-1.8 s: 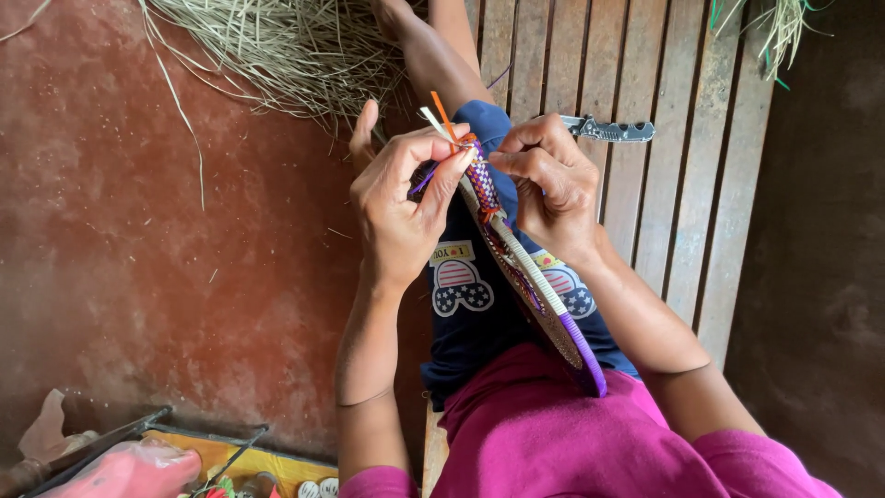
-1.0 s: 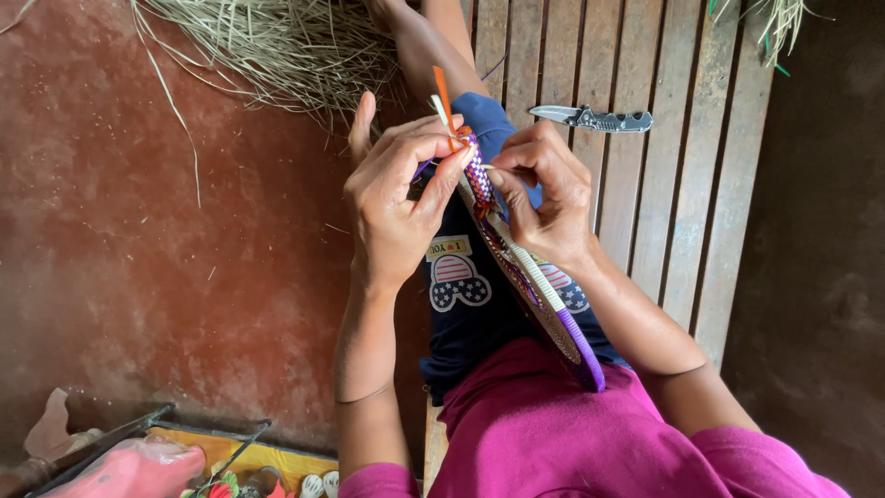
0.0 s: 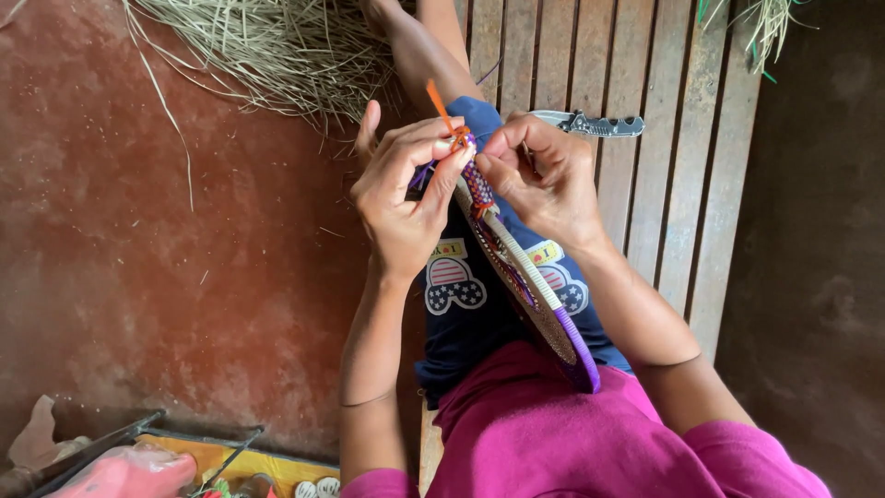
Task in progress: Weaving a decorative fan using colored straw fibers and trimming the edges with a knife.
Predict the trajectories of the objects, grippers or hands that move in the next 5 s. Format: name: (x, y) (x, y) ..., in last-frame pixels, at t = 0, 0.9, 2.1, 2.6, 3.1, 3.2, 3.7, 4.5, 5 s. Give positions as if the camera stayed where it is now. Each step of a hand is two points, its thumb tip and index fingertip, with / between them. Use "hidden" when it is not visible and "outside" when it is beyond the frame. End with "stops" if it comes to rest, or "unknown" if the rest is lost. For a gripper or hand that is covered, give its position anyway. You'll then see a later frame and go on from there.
left hand: (472, 149)/(456, 155) (469, 154)/(455, 152) (460, 159)/(450, 157) (449, 162)/(433, 162) (447, 166)/(434, 163) (446, 165)/(436, 162) (475, 187)/(468, 197) (459, 154)/(444, 165) (463, 156)/(449, 165)
right hand: (471, 161)/(481, 156) (513, 204)/(516, 192) (488, 169)/(483, 156) (475, 165)/(472, 170) (468, 164)/(468, 170) (469, 165)/(469, 170) (482, 168)/(476, 165) (501, 143)/(477, 165) (503, 149)/(481, 167)

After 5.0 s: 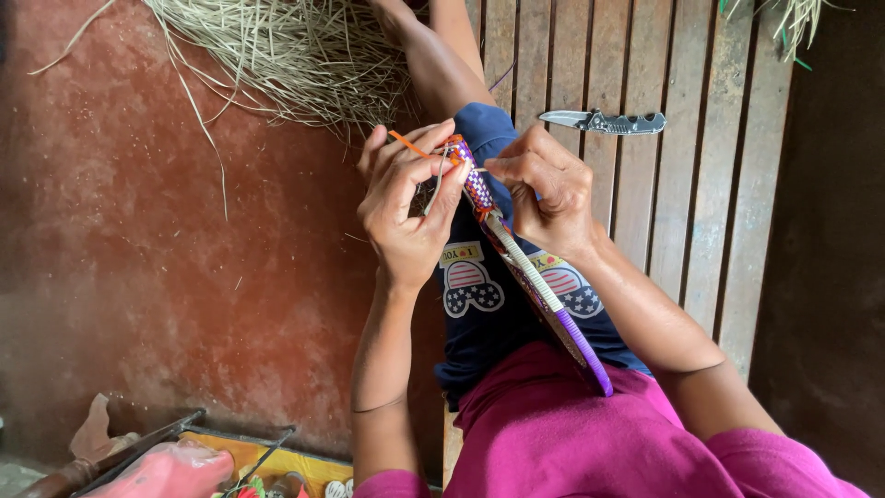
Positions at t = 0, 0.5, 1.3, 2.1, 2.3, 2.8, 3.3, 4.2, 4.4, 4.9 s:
left hand: (467, 163)/(453, 172) (464, 164)/(456, 169) (457, 164)/(448, 172) (464, 163)/(457, 168) (469, 165)/(459, 170) (451, 171)/(444, 175) (450, 171)/(447, 176) (448, 174)/(441, 176) (452, 174)/(445, 177) (457, 173)/(450, 177)
right hand: (506, 155)/(485, 172) (497, 171)/(485, 181) (486, 187)/(481, 190) (492, 190)/(486, 186) (497, 196)/(495, 190) (486, 185)/(477, 173) (482, 185)/(474, 175) (488, 164)/(471, 176) stops

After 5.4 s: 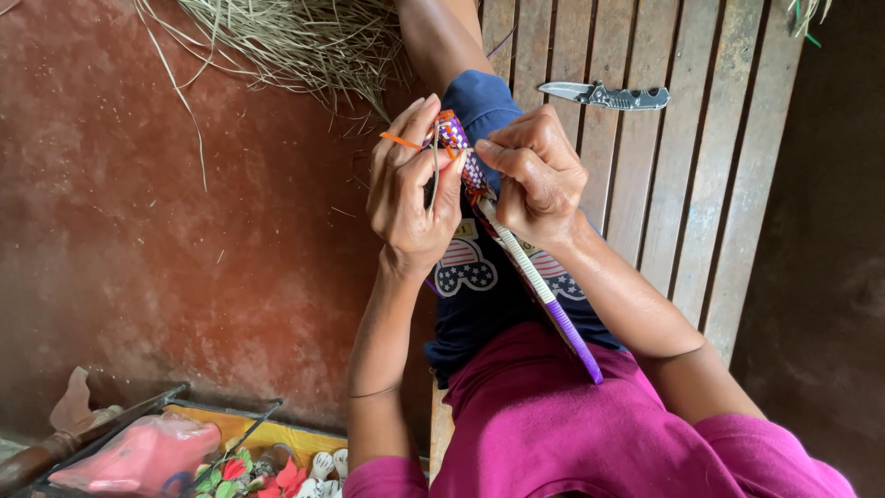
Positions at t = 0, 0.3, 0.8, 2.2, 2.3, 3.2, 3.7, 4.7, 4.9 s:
woven purple and tan straw fan: (527, 266) (527, 265) (526, 266) (536, 262) (537, 263) (558, 259) (593, 204) (580, 194) (580, 196)
left hand: (462, 148)/(450, 154) (455, 155)/(447, 159) (455, 168)/(446, 171) (461, 152)/(458, 142) (465, 152)/(464, 140) (538, 109)/(502, 92) (601, 17)/(615, 22) (565, 17)/(573, 20) (562, 18)/(569, 21)
right hand: (497, 137)/(474, 154) (484, 149)/(473, 144) (471, 173)/(466, 169) (498, 155)/(494, 155) (501, 155)/(500, 148) (557, 153)/(564, 170) (627, 62)/(620, 31) (583, 60)/(584, 43) (586, 62)/(584, 47)

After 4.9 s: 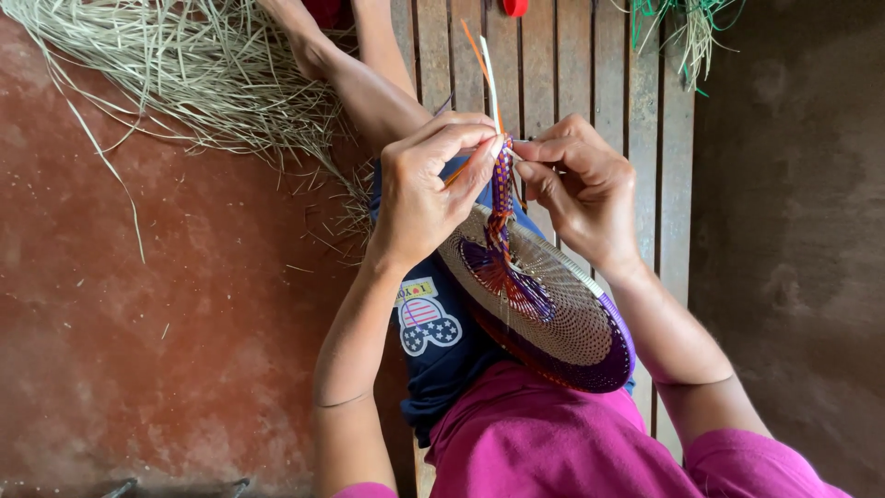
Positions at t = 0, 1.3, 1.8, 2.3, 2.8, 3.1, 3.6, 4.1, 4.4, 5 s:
left hand: (493, 137)/(500, 140) (494, 148)/(478, 150) (472, 137)/(458, 133) (469, 137)/(452, 133) (475, 139)/(461, 138) (487, 144)/(470, 146) (491, 153)/(488, 151) (495, 164)/(500, 141) (491, 154)/(488, 149) (490, 151)/(487, 148)
right hand: (519, 161)/(516, 149) (510, 157)/(512, 168) (513, 146)/(509, 162) (513, 146)/(507, 162) (511, 154)/(507, 164) (508, 169)/(512, 171) (500, 163)/(508, 171) (544, 249)/(551, 254) (546, 186)/(519, 157) (510, 178)/(507, 167)

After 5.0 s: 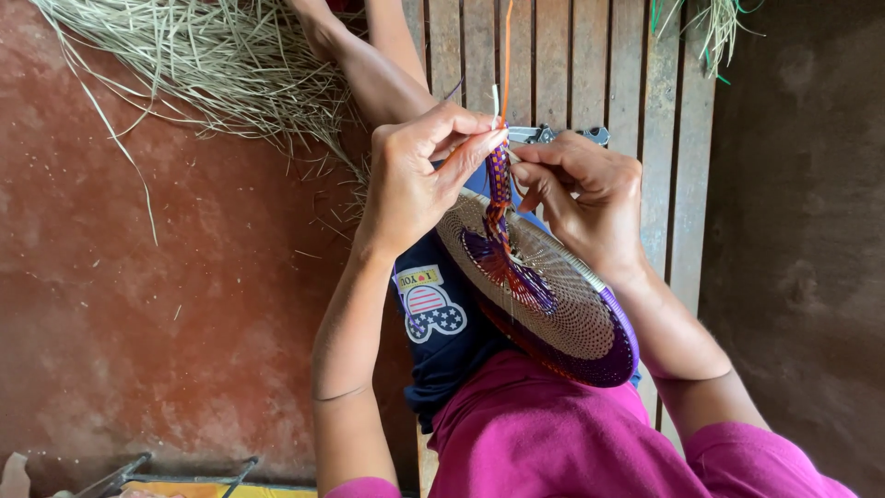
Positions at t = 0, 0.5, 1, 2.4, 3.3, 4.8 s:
left hand: (497, 134)/(493, 131) (497, 136)/(493, 132) (498, 137)/(498, 132) (510, 166)/(491, 186) (482, 135)/(464, 136) (491, 153)/(484, 152)
right hand: (516, 162)/(514, 151) (517, 160)/(514, 154) (511, 155)/(512, 153) (510, 161)/(502, 156) (525, 141)/(509, 155) (501, 159)/(507, 157)

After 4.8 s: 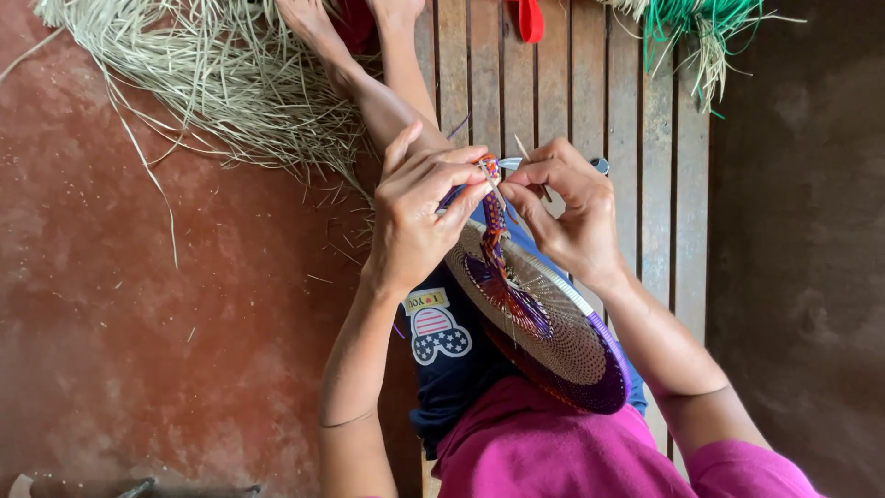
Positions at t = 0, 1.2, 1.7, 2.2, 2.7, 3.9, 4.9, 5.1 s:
woven purple and tan straw fan: (530, 303) (526, 305) (528, 310) (524, 304) (527, 310) (516, 315) (505, 323) (506, 323)
left hand: (490, 180)/(484, 180) (489, 188)/(480, 179) (490, 190)/(481, 185) (491, 185)/(479, 181) (491, 188)/(480, 186) (467, 195)/(454, 193) (464, 206)/(443, 218) (478, 216)/(463, 229)
right hand: (500, 186)/(505, 184) (520, 215)/(512, 205) (519, 218)/(512, 205) (521, 220)/(513, 200) (524, 221)/(509, 205) (493, 215)/(490, 213) stops

